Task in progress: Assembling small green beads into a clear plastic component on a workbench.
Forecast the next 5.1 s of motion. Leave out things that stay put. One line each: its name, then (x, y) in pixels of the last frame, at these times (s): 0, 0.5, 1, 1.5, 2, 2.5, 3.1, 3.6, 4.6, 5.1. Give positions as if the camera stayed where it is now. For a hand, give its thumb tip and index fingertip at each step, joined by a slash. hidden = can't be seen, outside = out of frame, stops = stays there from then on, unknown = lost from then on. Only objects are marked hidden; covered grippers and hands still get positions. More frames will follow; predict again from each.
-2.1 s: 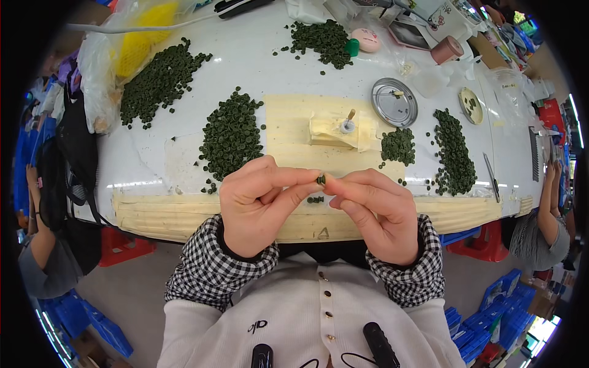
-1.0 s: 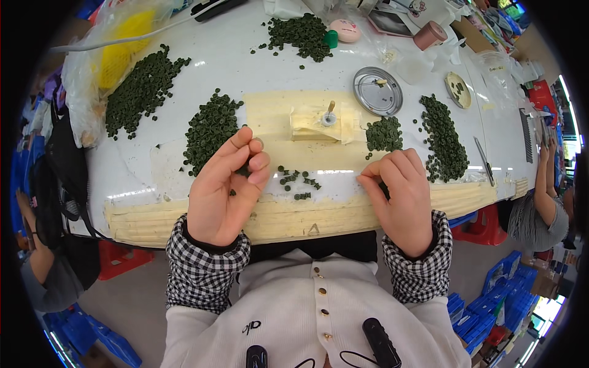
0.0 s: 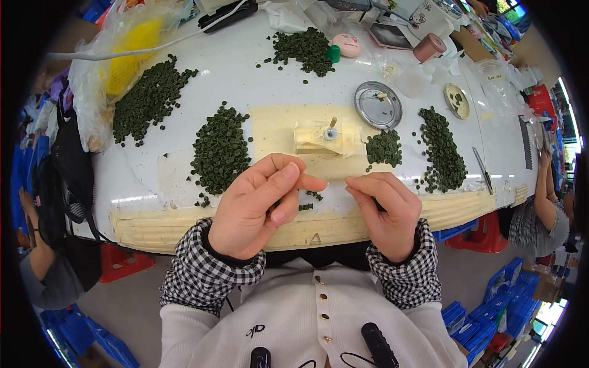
small dark green bead: hidden hidden (315, 187) (309, 184) (310, 184) (318, 191) (307, 181) stops
small green disc bead: hidden hidden (334, 183) (327, 182) (324, 186) (323, 190) (313, 182) (307, 178) stops
left hand: (286, 168)/(306, 163) (303, 189)/(317, 172) (308, 193)/(315, 179) (301, 188)/(307, 176) (305, 191)/(308, 177) (314, 200)/(311, 186) (305, 190)/(300, 180) (301, 185)/(297, 173) stops
right hand: (356, 190)/(354, 177) (346, 195)/(343, 184) (335, 193)/(331, 177) (334, 188)/(325, 176) (335, 193)/(332, 177) (331, 196)/(324, 184) (328, 198)/(316, 175) stops

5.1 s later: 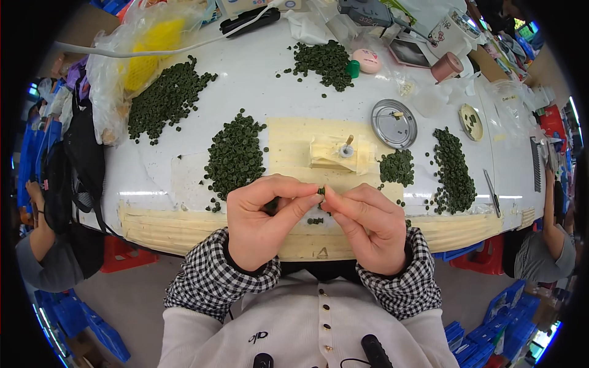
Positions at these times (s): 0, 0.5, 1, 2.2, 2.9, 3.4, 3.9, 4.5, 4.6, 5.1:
wooden-handled glue needle: (349, 141) (349, 141) (349, 141) (349, 180) (348, 140) stops
small dark green bead: (320, 191) (321, 193) (314, 185) (322, 194) (319, 191) (322, 194) (326, 198) (388, 205) hidden hidden
small green disc bead: (323, 191) (324, 193) (317, 185) (325, 195) (322, 191) (325, 194) (328, 198) (389, 205) hidden hidden
left hand: (311, 200)/(312, 188) (314, 200)/(313, 189) (309, 193)/(308, 183) (316, 201)/(313, 192) (313, 199)/(311, 188) (314, 201)/(312, 192) (318, 205)/(318, 196) (298, 217)/(298, 203) (292, 216)/(295, 203) (251, 192)/(261, 170)
right hand: (339, 213)/(326, 190) (336, 216)/(326, 191) (375, 159)/(381, 140) (337, 183)/(347, 174) (350, 145)/(360, 133) (342, 224)/(333, 193) (344, 222)/(333, 193) (394, 214)/(397, 203) (388, 223)/(392, 215) (376, 217)/(382, 209)

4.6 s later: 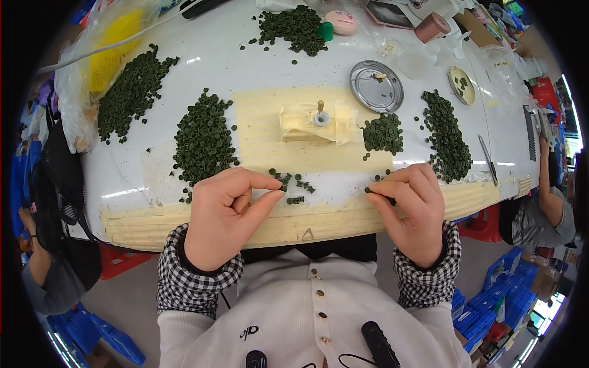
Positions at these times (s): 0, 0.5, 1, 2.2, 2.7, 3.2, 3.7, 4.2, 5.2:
small dark green bead: hidden hidden hidden (297, 196) (298, 195) (303, 197) (309, 196) (308, 190) (307, 182)
small green disc bead: (367, 190) hidden hidden (333, 194) (333, 196) (319, 196) (316, 196) (312, 190) (310, 183)
left hand: (270, 198)/(271, 184) (220, 178)/(228, 152) (232, 178)/(256, 182) (281, 192)/(300, 185) (281, 195)/(300, 187) (290, 201)/(304, 186) (298, 201)/(307, 186) (292, 199)/(303, 186) (295, 187)/(301, 173)
right hand: (377, 197)/(382, 188) (364, 191)/(369, 181) (364, 192)/(367, 185) (337, 203)/(327, 182) (337, 205)/(330, 190) (328, 200)/(328, 189) (324, 204)/(324, 191) (322, 212)/(317, 191) (320, 220)/(307, 200)

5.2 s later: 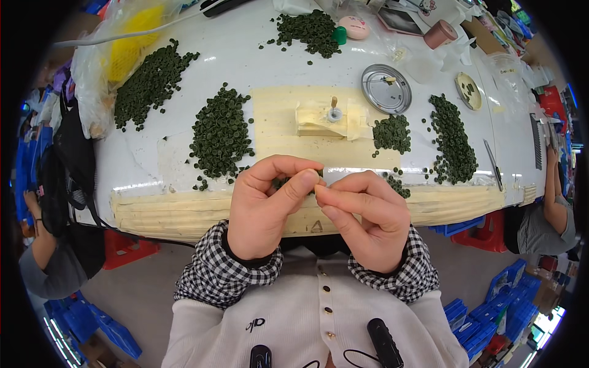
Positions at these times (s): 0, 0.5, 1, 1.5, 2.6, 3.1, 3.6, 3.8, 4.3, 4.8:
wooden-handled glue needle: (334, 103) (334, 103) (334, 103) (334, 103) (343, 102) (329, 146) (327, 149) (328, 149) (340, 104) (340, 104)
small dark green bead: (319, 174) (324, 177) (321, 174) (321, 179) (307, 163) stops
small green disc bead: (322, 175) (327, 177) (325, 174) (323, 179) (311, 163) stops
left hand: (308, 178)/(314, 165) (315, 186)/(319, 171) (315, 178)/(318, 162) (314, 182)/(315, 170) (300, 172)/(301, 158) (303, 173)/(304, 159) (303, 172)/(303, 157) (301, 172)/(302, 158) (299, 170)/(300, 156) (301, 173)/(303, 159)
right hand: (330, 210)/(319, 189) (338, 202)/(329, 178) (336, 198)/(329, 173) (334, 200)/(324, 173) (355, 102)/(363, 93) (334, 141)/(337, 135) (329, 147)/(333, 140) (335, 142)/(334, 137) (351, 107)/(356, 93) (326, 193)/(314, 160)

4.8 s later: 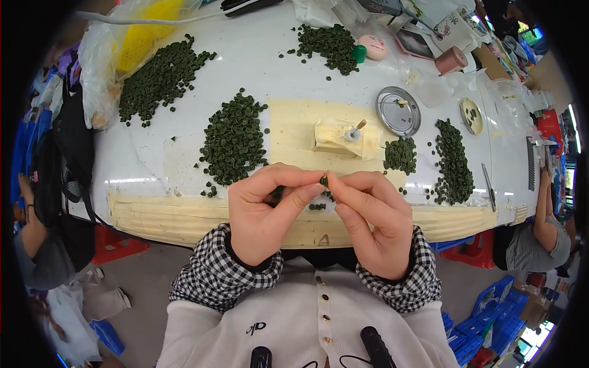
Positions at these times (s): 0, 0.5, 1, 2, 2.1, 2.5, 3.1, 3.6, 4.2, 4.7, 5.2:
small dark green bead: (323, 181) (325, 185) (327, 185) (330, 194) (330, 194) (409, 173) hidden hidden hidden hidden hidden
small green disc bead: (326, 181) (328, 185) (330, 185) (333, 194) (333, 194) (410, 173) hidden hidden hidden hidden hidden
left hand: (315, 188)/(319, 174) (317, 192)/(320, 179) (317, 193)/(321, 180) (321, 201)/(327, 187) (322, 201)/(328, 187) (297, 196)/(299, 183) (277, 175)/(288, 169) (289, 172)/(321, 176) (305, 184)/(328, 182) (305, 182)/(328, 176) (317, 196)/(331, 184)
right hand: (339, 209)/(332, 177) (341, 209)/(332, 179) (343, 210)/(332, 181) (352, 211)/(335, 193) (352, 210)/(335, 191) (417, 185)/(419, 173) (392, 194)/(396, 190) (370, 206)/(373, 197) (363, 200)/(352, 186) (365, 202)/(365, 192) (351, 208)/(350, 191)

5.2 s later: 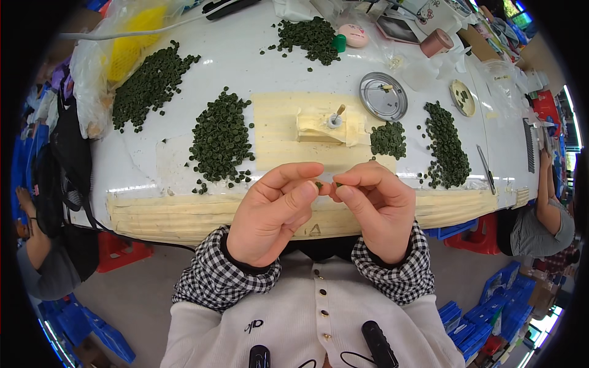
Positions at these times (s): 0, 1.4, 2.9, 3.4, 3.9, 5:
small dark green bead: (318, 185) (320, 179) (319, 179) (318, 180) (317, 177) (313, 171)
small green disc bead: (339, 185) (323, 179) (323, 178) (321, 180) (320, 176) (317, 170)
left hand: (302, 185)/(316, 173) (310, 188)/(313, 176) (311, 187)/(316, 169) (306, 187)/(315, 166) (308, 185)/(313, 166) (302, 180)/(307, 161)
right hand: (338, 195)/(336, 178) (328, 204)/(322, 176) (326, 203)/(322, 177) (327, 201)/(322, 177) (330, 198)/(323, 172) (342, 184)/(341, 152)

